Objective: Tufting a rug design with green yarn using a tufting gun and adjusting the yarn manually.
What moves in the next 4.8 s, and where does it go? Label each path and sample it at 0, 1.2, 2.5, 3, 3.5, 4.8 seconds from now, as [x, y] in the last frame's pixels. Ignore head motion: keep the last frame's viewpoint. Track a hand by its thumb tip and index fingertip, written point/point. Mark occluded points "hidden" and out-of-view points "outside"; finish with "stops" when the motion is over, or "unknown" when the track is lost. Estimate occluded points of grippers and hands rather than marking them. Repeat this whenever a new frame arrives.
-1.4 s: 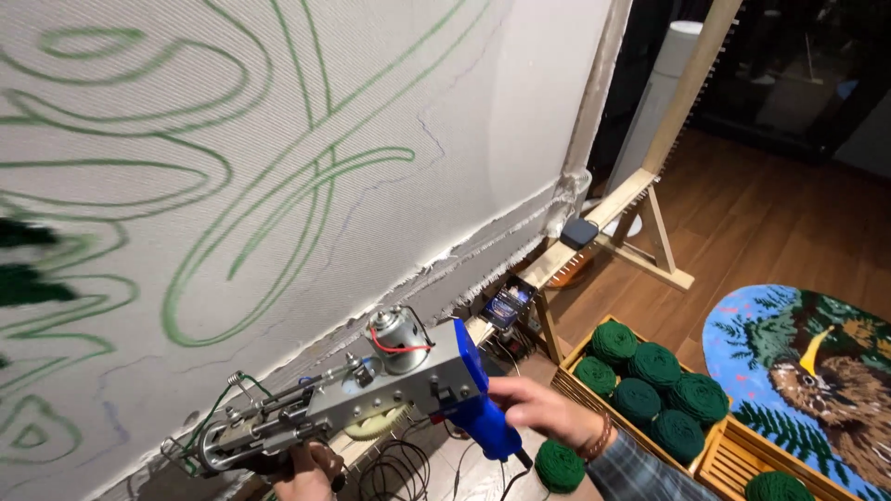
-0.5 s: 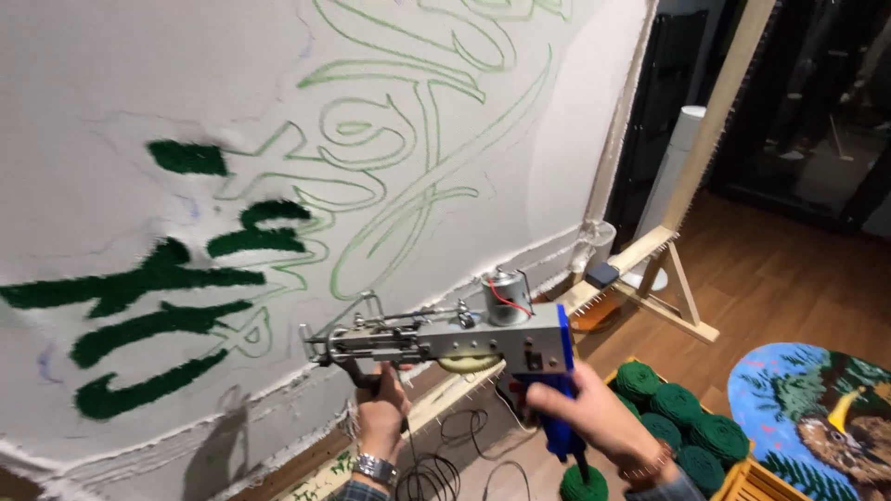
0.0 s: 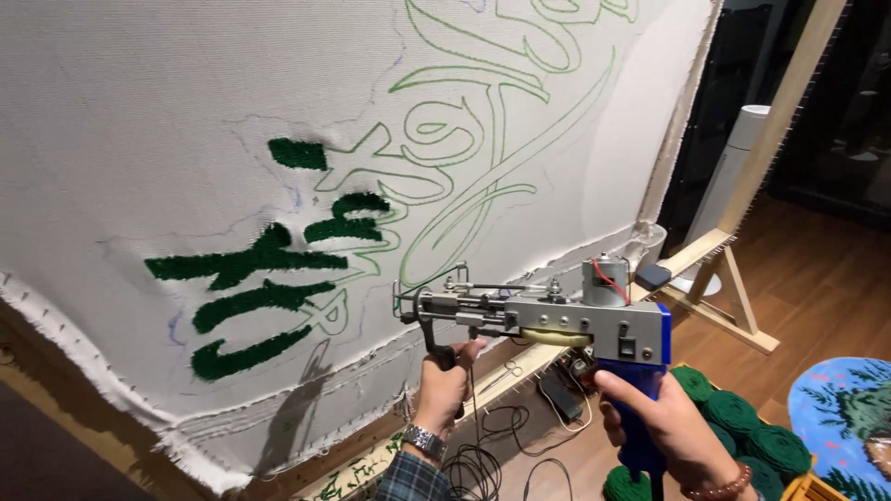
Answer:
tufting gun with blue handle: [557, 317] [532, 233] [463, 206] [452, 200] [445, 193] [517, 207]
green yarn strand: [473, 404] [445, 323] [409, 301] [404, 294] [400, 288] hidden
left hand: [477, 343]/[480, 343] [443, 243]/[439, 247] [404, 214]/[403, 223] [388, 216]/[403, 208] [391, 195]/[395, 204] [421, 219]/[429, 230]
right hand: [598, 374]/[602, 388] [557, 310]/[547, 307] [464, 287]/[452, 263] [436, 264]/[429, 262] [437, 255]/[435, 262] [581, 251]/[538, 268]

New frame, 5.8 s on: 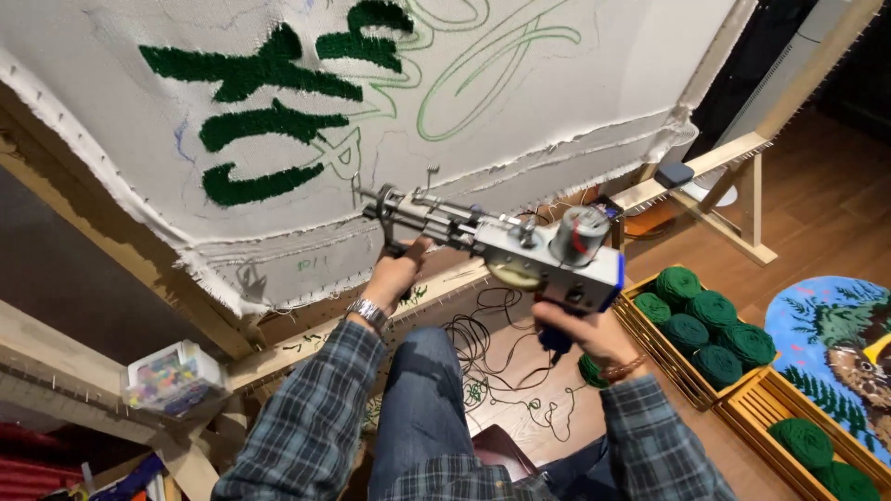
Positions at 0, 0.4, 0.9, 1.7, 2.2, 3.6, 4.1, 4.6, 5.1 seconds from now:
tufting gun with blue handle: [518, 250] [450, 313] [428, 347] [342, 391] [397, 335] hidden hidden [432, 322] [447, 337]
green yarn strand: [536, 406] [536, 406] [536, 406] [536, 406] [536, 406] [570, 332] [640, 187] [769, 158] outside
left hand: [436, 244]/[432, 255] [374, 333]/[361, 333] [357, 379]/[358, 375] [296, 422]/[296, 409] [359, 334]/[364, 335] unknown
right hand: [526, 301]/[535, 303] [481, 356]/[492, 329] [487, 382]/[470, 366] [508, 331]/[510, 331] [646, 365]/[653, 368] [576, 352]/[569, 360] [678, 210]/[678, 212] [863, 32]/[885, 42] [549, 374]/[529, 323]

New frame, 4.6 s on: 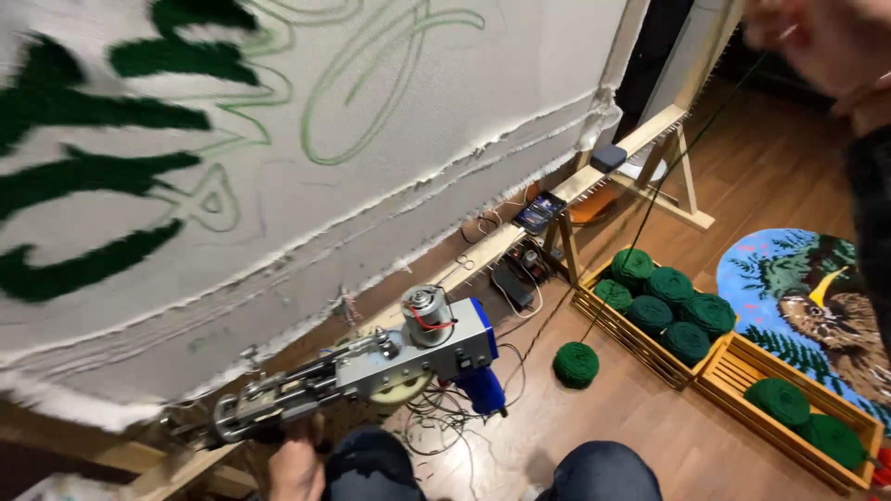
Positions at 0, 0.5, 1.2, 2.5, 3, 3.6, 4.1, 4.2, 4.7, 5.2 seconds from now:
tufting gun with blue handle: [373, 369] [394, 379] [469, 471] outside outside outside stops
green yarn strand: [703, 132] outside outside outside outside outside [409, 438] [345, 409] [418, 445] [401, 398]
left hand: [302, 412]/[323, 431] [294, 437]/[305, 450] [383, 490]/[380, 473] outside outside [471, 416]/[453, 368] [288, 297]/[302, 313] [198, 312]/[208, 332] [329, 339]/[325, 345] [358, 335]/[357, 332]
right hand: outside [499, 431]/[469, 365] outside/[523, 468] outside outside [535, 374]/[492, 312] [585, 301]/[587, 306] [631, 308]/[637, 312] [561, 320]/[557, 289] [508, 323]/[509, 345]

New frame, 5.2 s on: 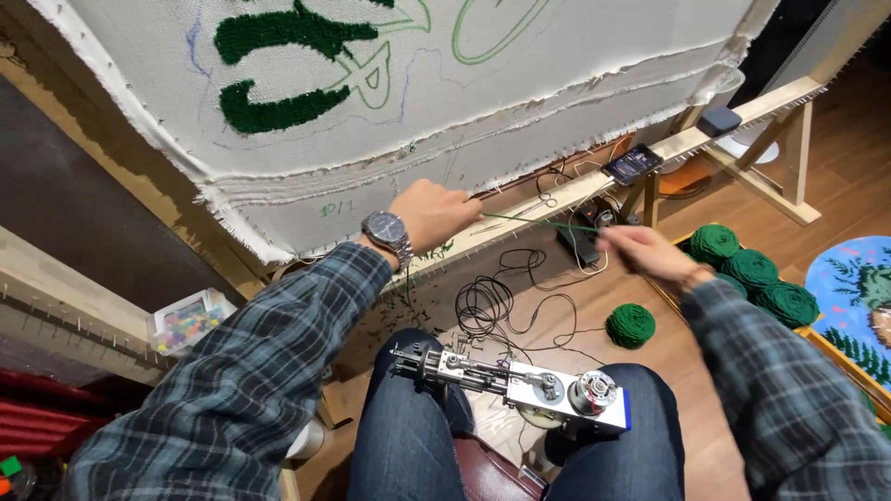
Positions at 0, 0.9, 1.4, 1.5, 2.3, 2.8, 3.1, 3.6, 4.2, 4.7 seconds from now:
green yarn strand: [540, 223] [524, 237] [481, 285] [483, 275] [514, 243] [512, 212] [513, 211] [525, 189] [525, 210] [506, 229]
wire needle threader with yarn tassel: [439, 215] [439, 215] [439, 215] [439, 215] [439, 215] [439, 215] hidden hidden hidden [477, 235]
left hand: [469, 213]/[467, 212] [473, 242]/[465, 240] [488, 267]/[487, 269] [492, 267]/[493, 268] [439, 244]/[434, 251] [508, 227]/[510, 228] [492, 207]/[495, 207] [487, 186]/[482, 186] [473, 142]/[478, 137] [503, 234]/[494, 225]
right hand: [602, 230]/[598, 252] [572, 252]/[566, 252] [453, 264]/[442, 241] [471, 252]/[462, 234] [577, 269]/[576, 276] [512, 238]/[501, 229] [527, 240]/[521, 246] [531, 212]/[522, 222] [533, 233]/[526, 240] [504, 247]/[494, 249]

